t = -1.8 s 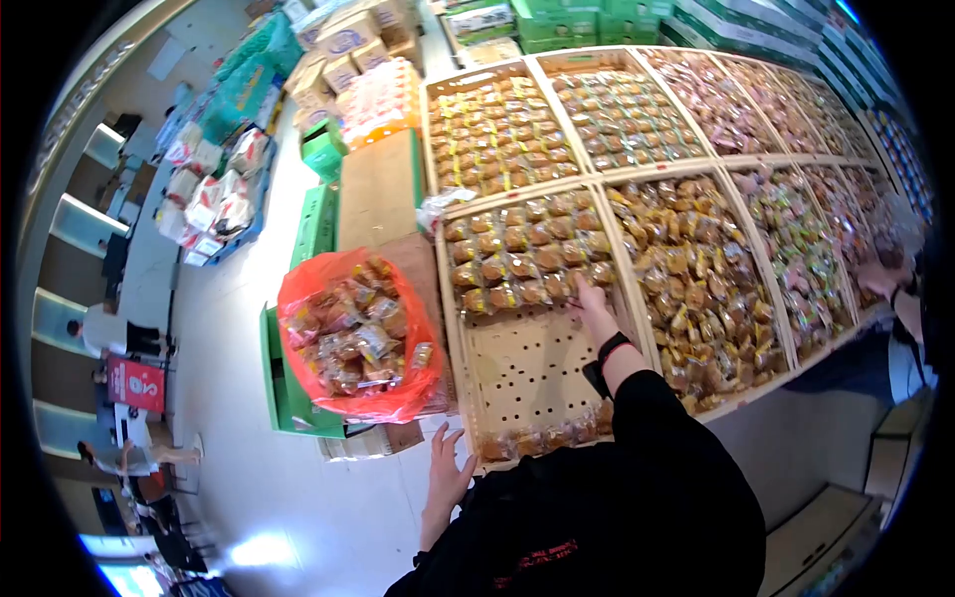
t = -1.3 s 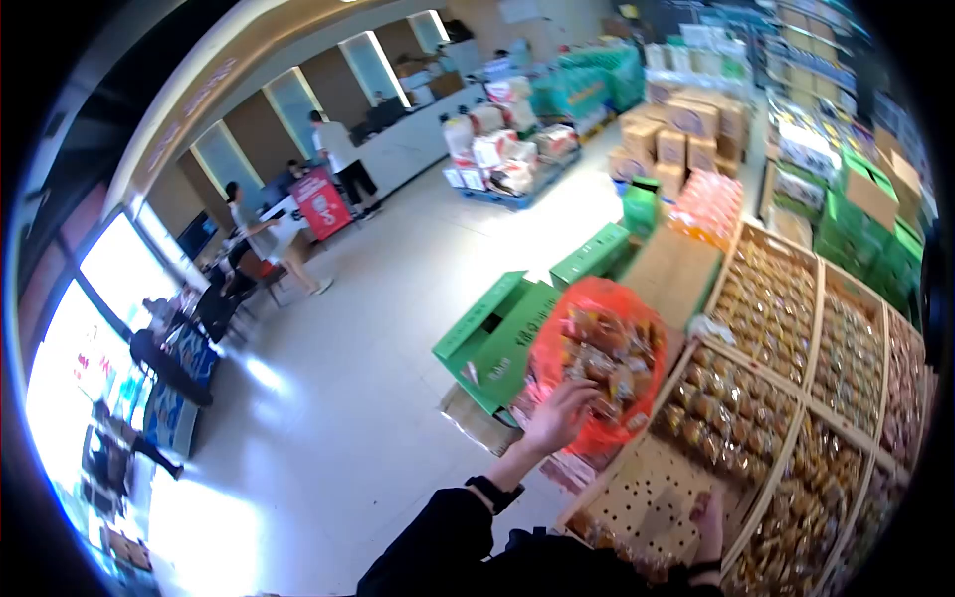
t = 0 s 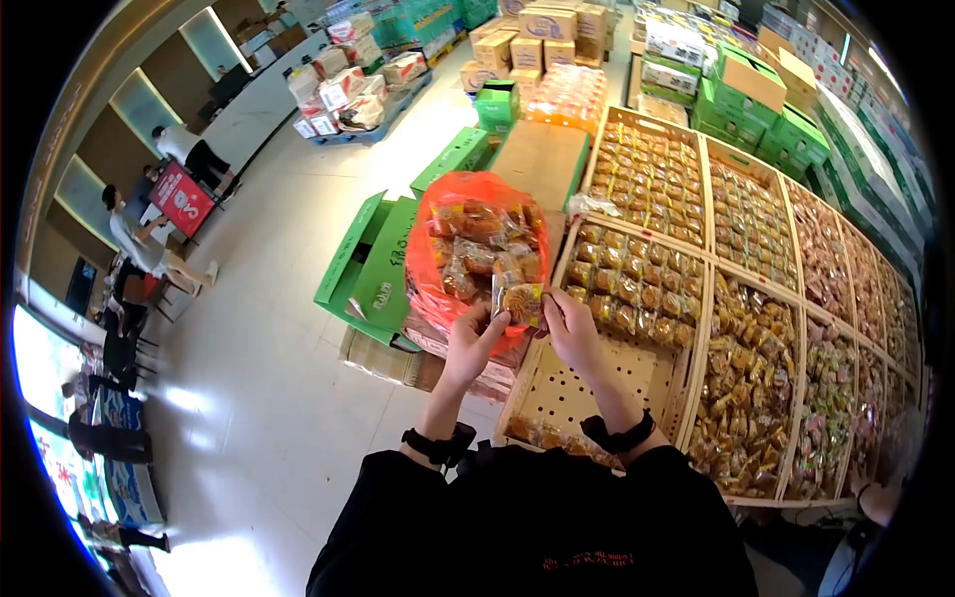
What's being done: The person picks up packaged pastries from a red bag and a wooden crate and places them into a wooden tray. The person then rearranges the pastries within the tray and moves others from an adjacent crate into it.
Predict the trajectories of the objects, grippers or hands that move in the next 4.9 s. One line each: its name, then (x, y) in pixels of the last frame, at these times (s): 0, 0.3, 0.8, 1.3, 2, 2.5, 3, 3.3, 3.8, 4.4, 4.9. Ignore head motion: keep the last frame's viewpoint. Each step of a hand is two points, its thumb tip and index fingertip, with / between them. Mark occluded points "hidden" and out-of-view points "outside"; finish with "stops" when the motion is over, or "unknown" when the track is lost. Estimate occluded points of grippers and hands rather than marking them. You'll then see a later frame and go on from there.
wrapped brown pastry with yellow label: (521, 303) (572, 335) (575, 300) stops
wrapped brown pastry with yellow label: hidden hidden hidden hidden hidden hidden hidden (479, 269) (550, 326) (579, 321) (572, 325)
left hand: (503, 310)/(505, 317) (538, 360)/(537, 352) (513, 378)/(512, 371) (513, 377)/(515, 369) (510, 337)/(509, 322) (474, 289)/(470, 262) (473, 268)/(470, 240) (480, 279)/(468, 249) (548, 344)/(548, 301) (552, 325)/(549, 314) (563, 341)/(555, 296)
right hand: (543, 298)/(536, 299) (587, 325)/(582, 336) (586, 286)/(586, 292) (579, 292)/(594, 299) (558, 320)/(558, 298) (591, 387)/(588, 379) (573, 384)/(570, 373) (571, 376)/(564, 361) (558, 321)/(550, 310) (608, 304)/(583, 304) (602, 307)/(587, 308)

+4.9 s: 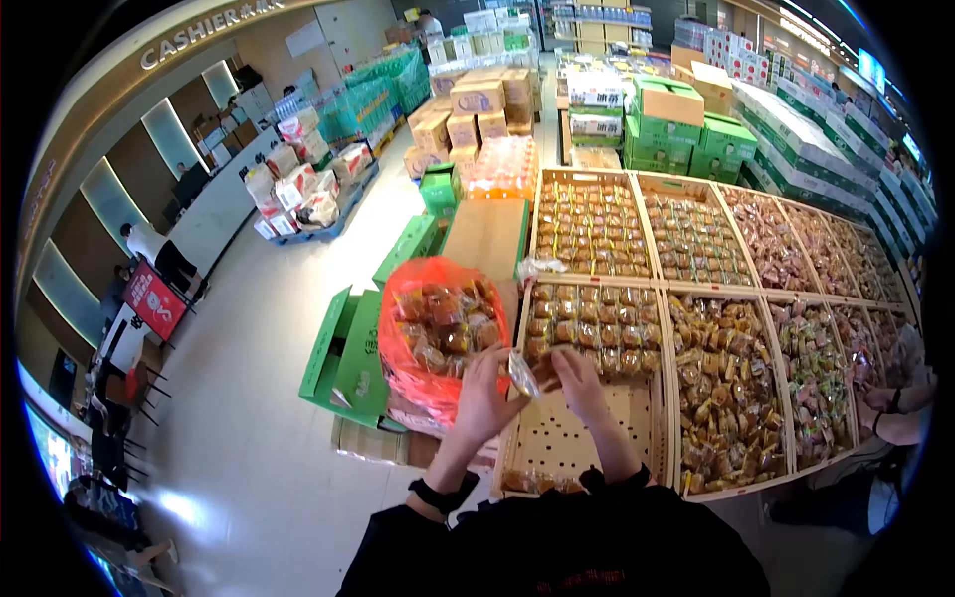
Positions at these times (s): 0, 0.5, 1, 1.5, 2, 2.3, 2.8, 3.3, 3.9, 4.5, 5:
wrapped brown pastry with yellow label: (531, 372) (539, 376) (592, 358) (564, 354) (559, 346) (562, 351) (564, 355) (564, 355) (564, 355) (564, 355) hidden
wrapped brown pastry with yellow label: hidden (485, 358) (485, 358) (485, 358) (485, 358) (485, 358) (492, 361) (505, 380) (501, 379) (597, 366) hidden
left hand: (526, 387)/(510, 350) (539, 392)/(530, 356) (484, 381)/(471, 345) (488, 385)/(474, 346) (491, 385)/(475, 347) (491, 385)/(474, 348) (490, 368)/(478, 351) (485, 383)/(483, 376) (474, 378)/(485, 390) (507, 415)/(507, 402) (476, 432)/(474, 424)
right hand: (554, 351)/(542, 355) (554, 360)/(546, 364) (608, 349)/(601, 354) (572, 342)/(572, 349) (551, 356)/(553, 347) (565, 362)/(557, 342) (547, 369)/(546, 351) (516, 386)/(514, 367) (527, 368)/(520, 368) (598, 372)/(599, 368) (597, 344)/(593, 351)

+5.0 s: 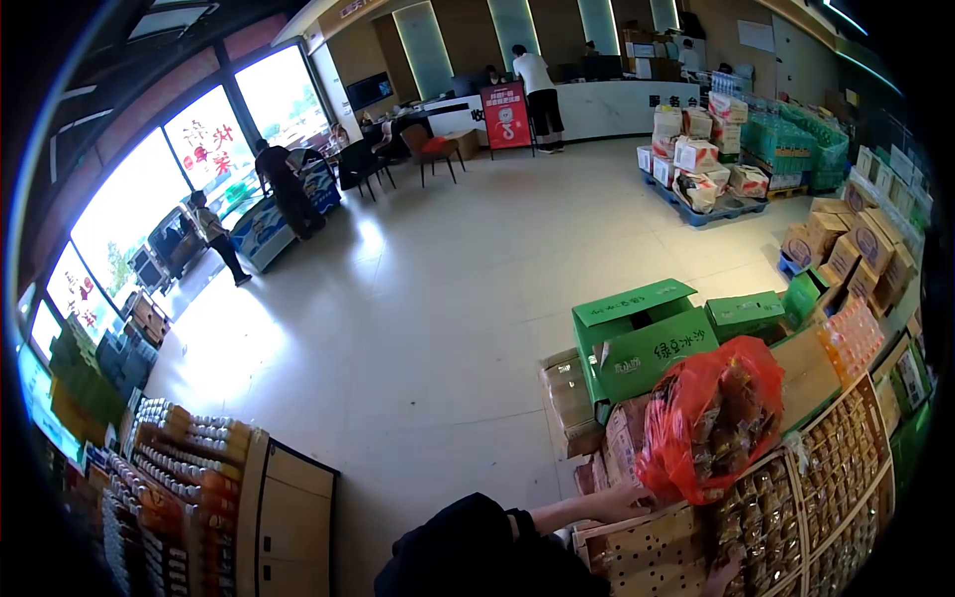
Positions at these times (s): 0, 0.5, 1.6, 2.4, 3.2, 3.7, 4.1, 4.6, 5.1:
left hand: (650, 508)/(654, 500) (653, 518)/(658, 511) (701, 436)/(708, 419) (699, 438)/(718, 417) (692, 541)/(713, 518) (683, 537)/(674, 534) (682, 540)/(670, 533) (680, 549)/(674, 546) (696, 519)/(683, 528)
right hand: (741, 544)/(734, 543) (746, 548)/(731, 563) (694, 575)/(686, 577) (712, 549)/(704, 551) (694, 536)/(700, 525) (711, 543)/(703, 539) (726, 548)/(714, 544) (724, 550)/(713, 543) (729, 541)/(705, 549)

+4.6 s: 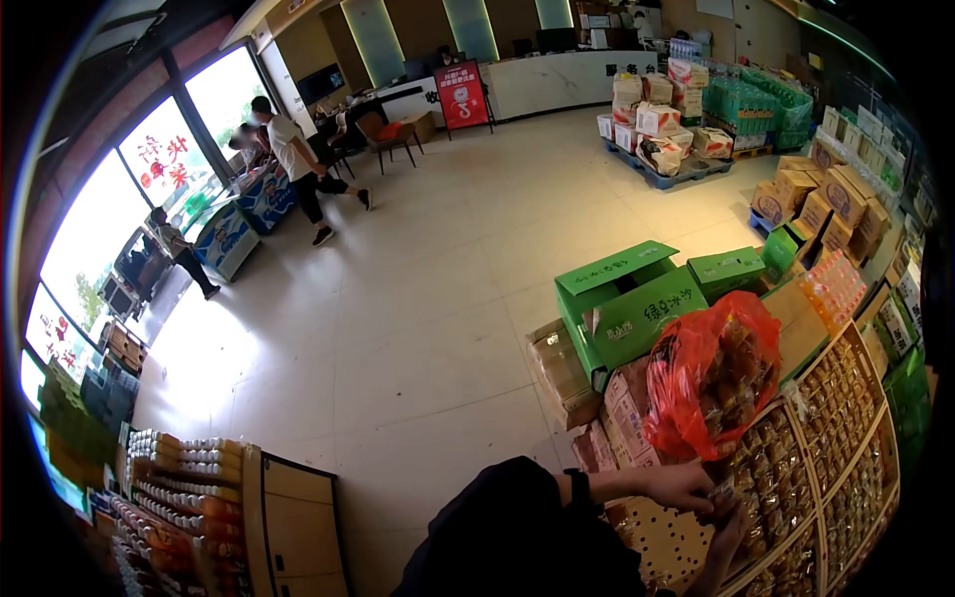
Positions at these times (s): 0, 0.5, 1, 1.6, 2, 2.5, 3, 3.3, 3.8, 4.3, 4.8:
wrapped brown pastry with yellow label: (724, 498) (733, 490) (736, 506) (739, 525) (748, 525) hidden hidden hidden hidden hidden hidden
wrapped brown pastry with yellow label: hidden hidden hidden hidden hidden hidden hidden hidden hidden (743, 416) (737, 488)
left hand: (708, 506)/(701, 504) (718, 475)/(706, 485) (729, 523)/(753, 493) (708, 509)/(735, 476) (693, 509)/(712, 488) (696, 509)/(703, 496) (686, 507)/(693, 496) (718, 428)/(727, 415) (703, 424)/(708, 405) (739, 432)/(753, 410) (711, 509)/(733, 493)
right hand: (742, 502)/(730, 497) (753, 491)/(731, 503) (733, 504)/(716, 499) (745, 529)/(740, 526) (757, 518)/(753, 521) (762, 518)/(780, 519) (748, 512)/(763, 496) (747, 514)/(761, 502) (727, 517)/(739, 507) (732, 497)/(741, 486) (737, 493)/(731, 480)

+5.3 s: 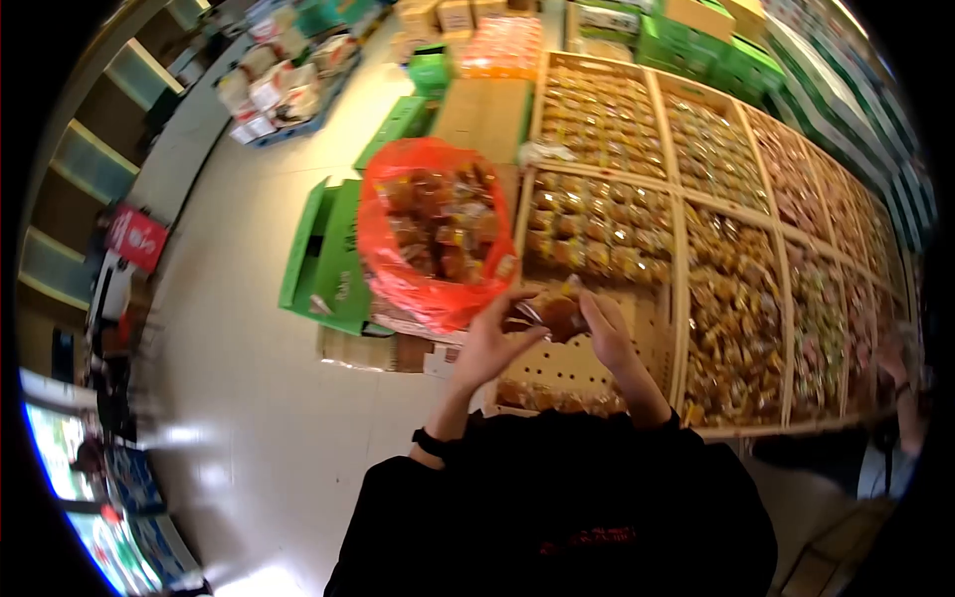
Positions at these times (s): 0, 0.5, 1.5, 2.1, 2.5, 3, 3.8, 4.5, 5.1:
wrapped brown pastry with yellow label: (557, 312) (592, 315) (654, 270) (649, 264) stops
wrapped brown pastry with yellow label: hidden hidden hidden hidden hidden hidden (554, 328) (573, 330) (633, 322)
left hand: (545, 328)/(534, 290) (595, 351)/(593, 320) (518, 332)/(522, 317) (523, 337)/(527, 323) (529, 334)/(533, 323) (446, 220)/(443, 188) (550, 336)/(527, 284) (553, 324)/(551, 301) (580, 347)/(573, 300)
right hand: (588, 289)/(559, 296) (617, 305)/(610, 293) (668, 287)/(666, 291) (639, 257)/(635, 271) (627, 258)/(630, 285) (623, 305)/(608, 322) (570, 313)/(551, 320) (577, 359)/(583, 339) (638, 312)/(631, 312)

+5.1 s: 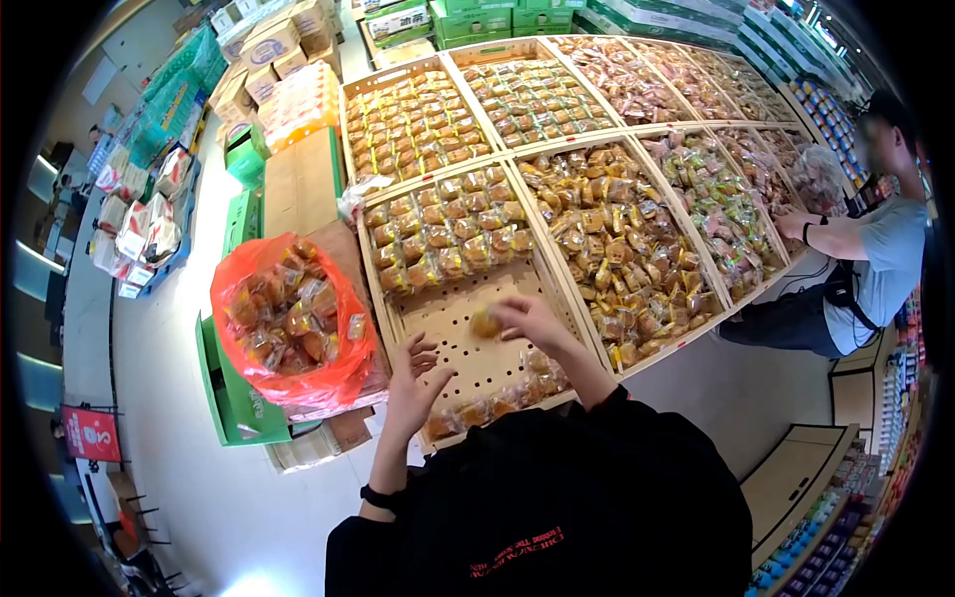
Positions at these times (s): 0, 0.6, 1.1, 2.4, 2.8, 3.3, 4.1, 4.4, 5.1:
wrapped brown pastry with yellow label: (486, 322) (520, 231) (517, 232) hidden hidden (509, 245) stops
wrapped brown pastry with yellow label: hidden hidden hidden hidden hidden (312, 320) (407, 362) (396, 338) (422, 363)
left hand: (450, 370)/(422, 331) (440, 381)/(430, 356) (436, 383)/(430, 362) (418, 385)/(414, 367) (309, 339)/(287, 317) (309, 327)/(295, 306) (399, 379)/(397, 370) (374, 363)/(365, 339) (418, 376)/(408, 355)
right hand: (494, 306)/(490, 307) (520, 224)/(534, 221) (528, 229)/(529, 223) (482, 247)/(482, 220) (484, 252)/(484, 228) (481, 303)/(481, 285) (410, 333)/(397, 332) (419, 324)/(419, 307) (420, 360)/(416, 338)

